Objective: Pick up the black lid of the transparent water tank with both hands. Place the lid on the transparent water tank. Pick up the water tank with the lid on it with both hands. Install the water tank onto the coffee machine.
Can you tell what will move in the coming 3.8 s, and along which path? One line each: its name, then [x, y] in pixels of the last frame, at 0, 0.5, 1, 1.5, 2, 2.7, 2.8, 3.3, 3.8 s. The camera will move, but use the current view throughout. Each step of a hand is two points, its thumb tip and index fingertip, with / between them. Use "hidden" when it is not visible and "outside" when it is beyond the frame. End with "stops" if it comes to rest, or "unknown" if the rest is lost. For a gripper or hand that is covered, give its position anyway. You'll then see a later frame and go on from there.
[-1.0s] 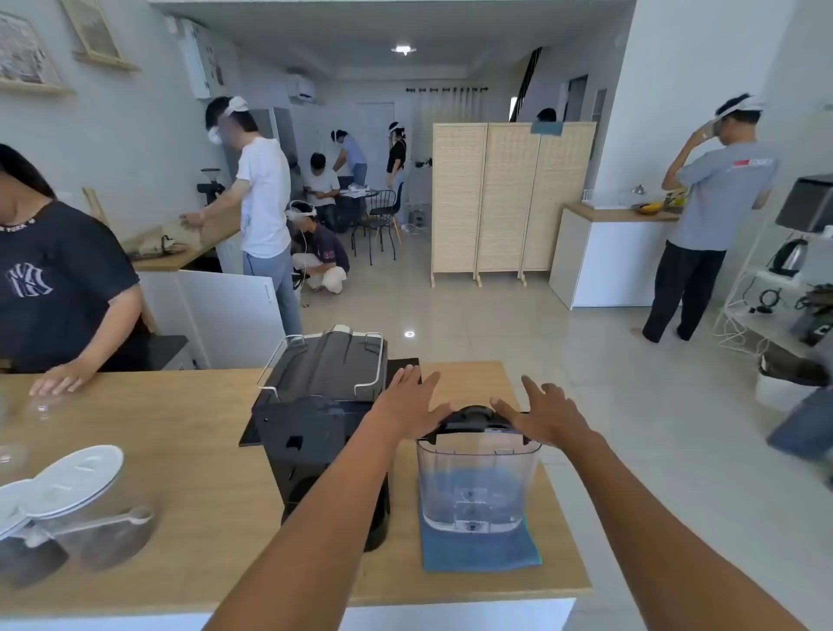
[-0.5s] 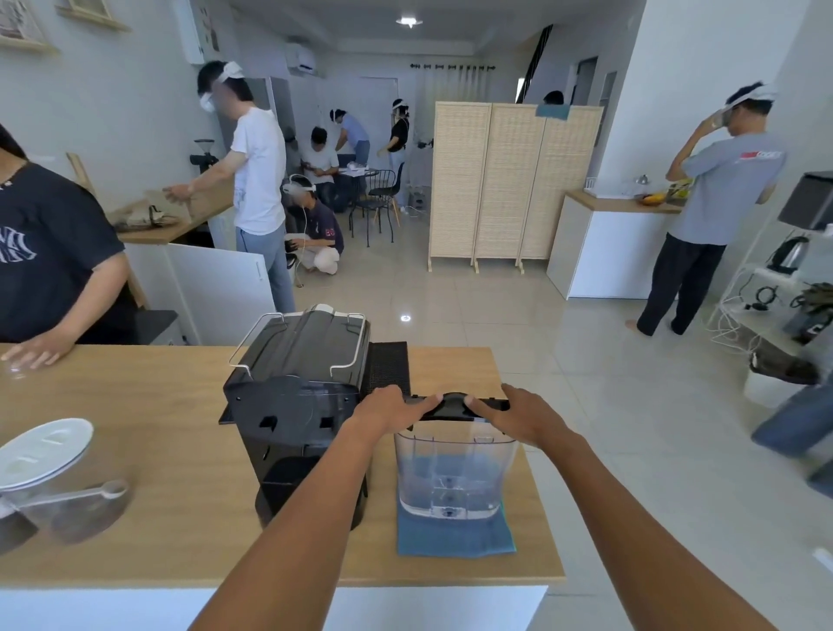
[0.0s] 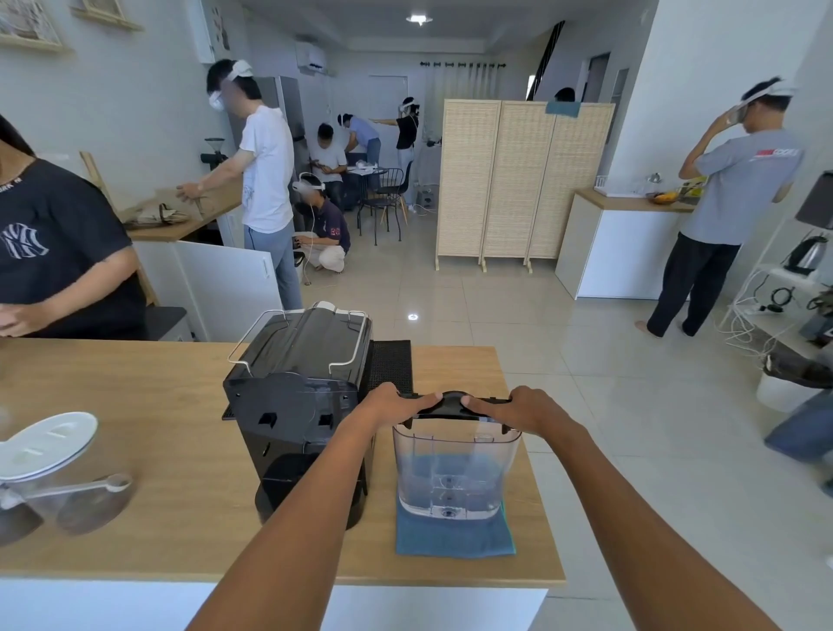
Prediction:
black tank lid: [452, 406] [454, 394] [457, 395] [456, 400] [457, 411] [458, 417] [455, 418] [359, 412] [270, 402]
transparent water tank: [453, 470] [453, 470] [453, 470] [453, 470] [453, 470] [453, 474] [452, 475] [365, 480] [283, 469]
left hand: [447, 393]/[411, 414] [439, 397]/[417, 378] [444, 393]/[426, 376] [425, 371]/[422, 364] [439, 415]/[420, 379] [435, 460]/[415, 393] [431, 459]/[411, 393] [334, 455]/[305, 384] [259, 439]/[219, 369]
right hand: [462, 400]/[504, 421] [465, 403]/[493, 379] [463, 401]/[492, 379] [493, 374]/[488, 366] [480, 416]/[497, 377] [473, 457]/[500, 392] [471, 458]/[497, 392] [378, 458]/[439, 377] [274, 451]/[350, 369]

